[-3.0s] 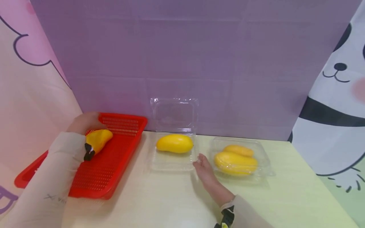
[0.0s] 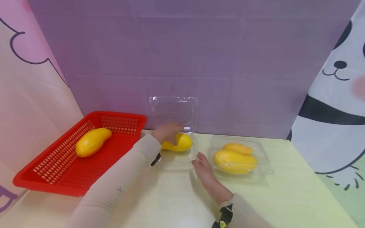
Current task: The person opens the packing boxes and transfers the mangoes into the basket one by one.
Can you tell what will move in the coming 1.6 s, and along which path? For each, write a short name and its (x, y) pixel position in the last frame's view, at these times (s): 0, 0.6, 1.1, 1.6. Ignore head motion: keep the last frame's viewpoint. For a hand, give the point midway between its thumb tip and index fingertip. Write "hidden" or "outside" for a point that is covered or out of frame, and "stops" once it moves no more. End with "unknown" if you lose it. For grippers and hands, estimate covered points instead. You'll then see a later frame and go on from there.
yellow mango: (176, 143) (176, 143) (176, 142) (174, 133)

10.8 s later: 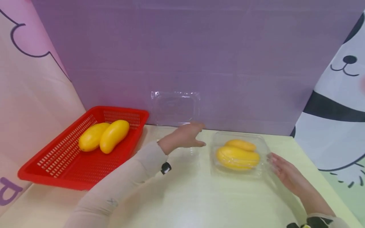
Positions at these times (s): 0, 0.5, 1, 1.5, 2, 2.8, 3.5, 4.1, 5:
left hand: (207, 136) (218, 147) (226, 156) (229, 160) (230, 160) (230, 160) (232, 159) stops
right hand: (272, 154) (269, 161) stops

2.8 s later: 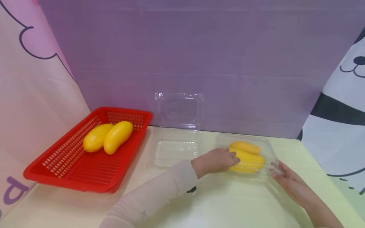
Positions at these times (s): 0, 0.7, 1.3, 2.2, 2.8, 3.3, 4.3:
left hand: (235, 163) (237, 162) (238, 161) (238, 164) (236, 162) (236, 163) (258, 168)

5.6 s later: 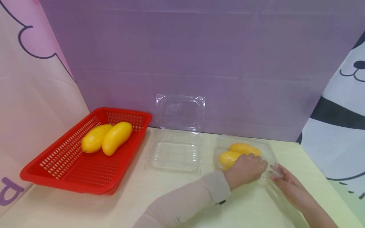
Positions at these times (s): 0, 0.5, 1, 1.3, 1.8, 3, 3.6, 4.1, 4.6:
clear plastic clamshell box: (246, 158) (245, 159) (246, 158) (246, 158) (246, 158) (246, 156) (246, 154) (245, 152) (245, 151)
left hand: (261, 169) (261, 166) (262, 163) (261, 166) (255, 168) (248, 145) (242, 129) (237, 121) (235, 119)

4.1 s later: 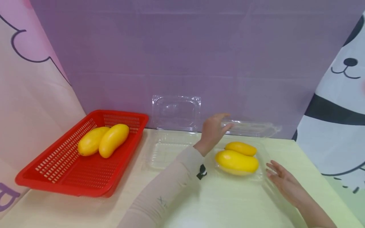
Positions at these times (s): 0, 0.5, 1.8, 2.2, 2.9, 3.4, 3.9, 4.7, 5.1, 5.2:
clear plastic clamshell box: (241, 151) (241, 149) (242, 146) (240, 143) stops
left hand: (233, 120) (231, 118) (219, 120) (219, 124) (218, 127) (225, 129) (237, 147) (234, 160) stops

